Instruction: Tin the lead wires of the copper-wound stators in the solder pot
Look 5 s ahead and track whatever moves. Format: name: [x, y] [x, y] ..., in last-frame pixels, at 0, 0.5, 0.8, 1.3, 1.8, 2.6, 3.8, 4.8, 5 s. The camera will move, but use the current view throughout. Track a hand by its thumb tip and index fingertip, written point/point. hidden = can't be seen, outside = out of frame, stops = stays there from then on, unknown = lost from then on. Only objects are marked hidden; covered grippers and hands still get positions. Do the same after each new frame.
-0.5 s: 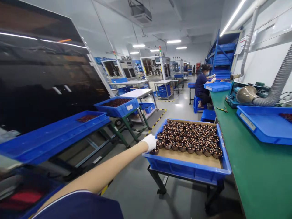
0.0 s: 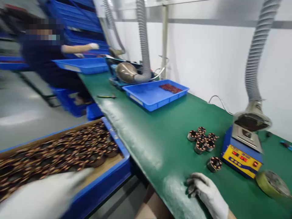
copper-wound stator: [214, 164] [217, 168] [215, 198] outside [222, 215] [227, 212] [215, 212] stops
right hand: [197, 182]/[192, 178] [236, 218]/[229, 209] [222, 198]/[221, 190] outside/[258, 213] [229, 214]/[215, 204] [231, 209]/[214, 199] [197, 214]/[208, 206] stops

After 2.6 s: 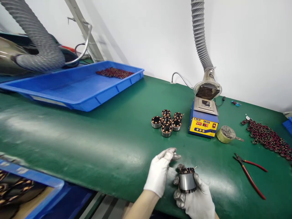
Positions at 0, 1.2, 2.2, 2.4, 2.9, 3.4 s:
copper-wound stator: [187, 180] [180, 184] [180, 182] stops
left hand: [174, 151]/[175, 150] [185, 167]/[185, 164] [180, 165]/[179, 159] [181, 167]/[181, 163] [179, 171]/[179, 165] [179, 164]/[178, 160]
right hand: [193, 174]/[179, 173] [169, 191]/[178, 179] [170, 188]/[180, 176] [170, 189]/[180, 176] [171, 188]/[179, 175] [174, 187]/[181, 170]

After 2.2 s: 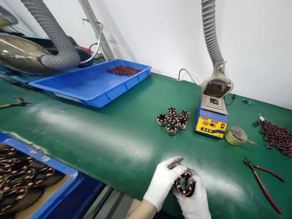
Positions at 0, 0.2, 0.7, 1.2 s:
left hand: [184, 166]/[184, 159] [186, 169]/[186, 164] [184, 173]/[184, 165] [184, 165]/[183, 160]
right hand: [174, 187]/[184, 176] [174, 188]/[185, 177] [175, 188]/[184, 175] [178, 187]/[186, 170]

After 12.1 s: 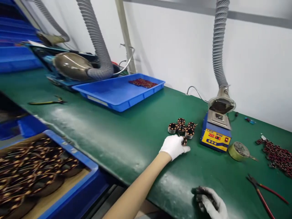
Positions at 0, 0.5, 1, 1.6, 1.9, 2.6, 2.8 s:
copper-wound stator: [183, 141] [190, 182] [195, 204] [198, 195] [195, 194] [199, 194] [199, 195]
left hand: [189, 151]/[183, 146] [197, 192]/[200, 189] [211, 209]/[205, 207] [195, 166]/[197, 168] [205, 195]/[206, 180] [193, 163]/[190, 156] [199, 207]/[201, 175]

